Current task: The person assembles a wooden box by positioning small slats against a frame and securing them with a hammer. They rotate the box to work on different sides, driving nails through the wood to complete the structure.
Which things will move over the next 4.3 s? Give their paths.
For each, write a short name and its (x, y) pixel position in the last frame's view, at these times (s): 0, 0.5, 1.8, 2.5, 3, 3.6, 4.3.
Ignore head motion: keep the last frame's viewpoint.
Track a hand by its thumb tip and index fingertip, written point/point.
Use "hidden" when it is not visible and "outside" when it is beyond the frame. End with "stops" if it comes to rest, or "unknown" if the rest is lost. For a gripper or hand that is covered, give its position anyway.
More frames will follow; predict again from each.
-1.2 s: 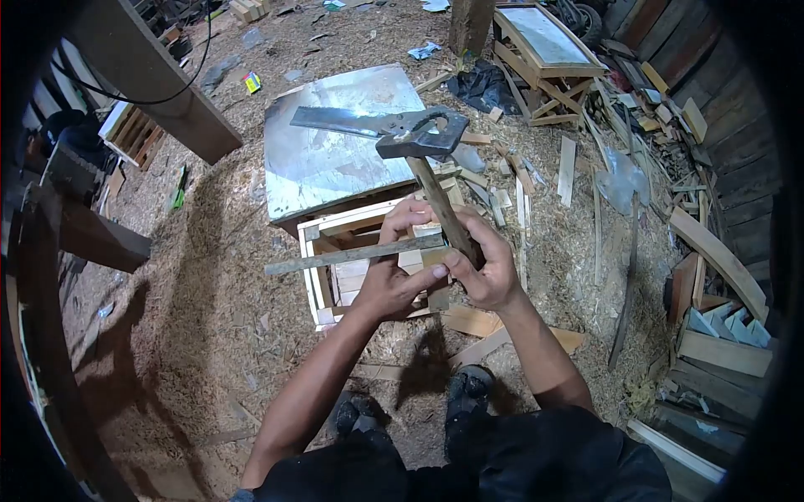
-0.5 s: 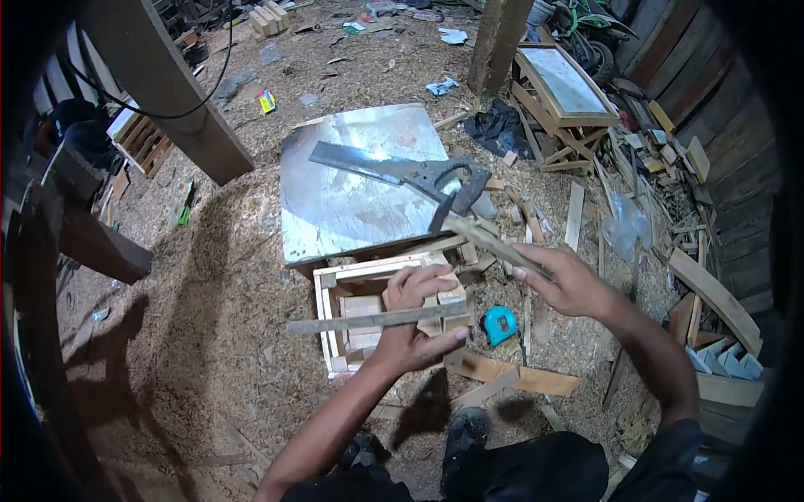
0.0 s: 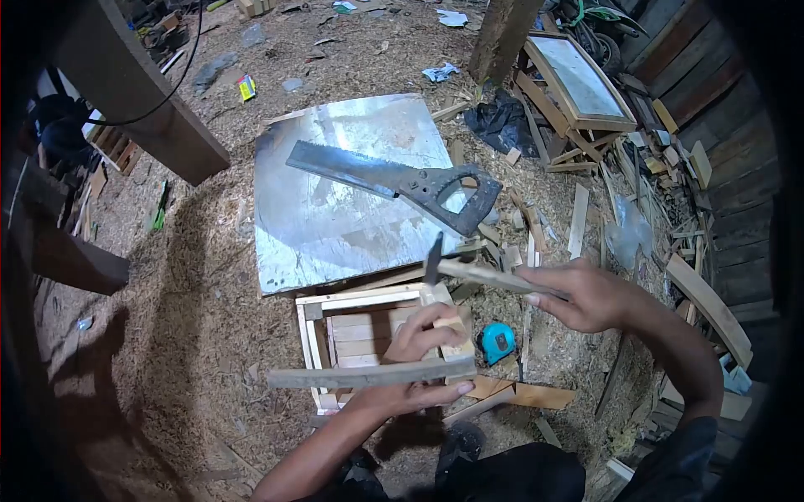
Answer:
wooden-handled hammer: (484, 275) (488, 278) (504, 296) (496, 283) (483, 273) (495, 259) (338, 204)
left hand: (470, 386)/(460, 333) (468, 388)/(461, 333) (471, 405)/(461, 310) (471, 391)/(459, 312) (463, 390)/(451, 313) (466, 408)/(423, 281) (293, 261)/(289, 251)
right hand: (536, 292)/(517, 267) (539, 302)/(520, 283) (539, 348)/(529, 307) (556, 316)/(535, 279) (547, 305)/(526, 277) (497, 338)/(495, 328) (404, 236)/(385, 203)

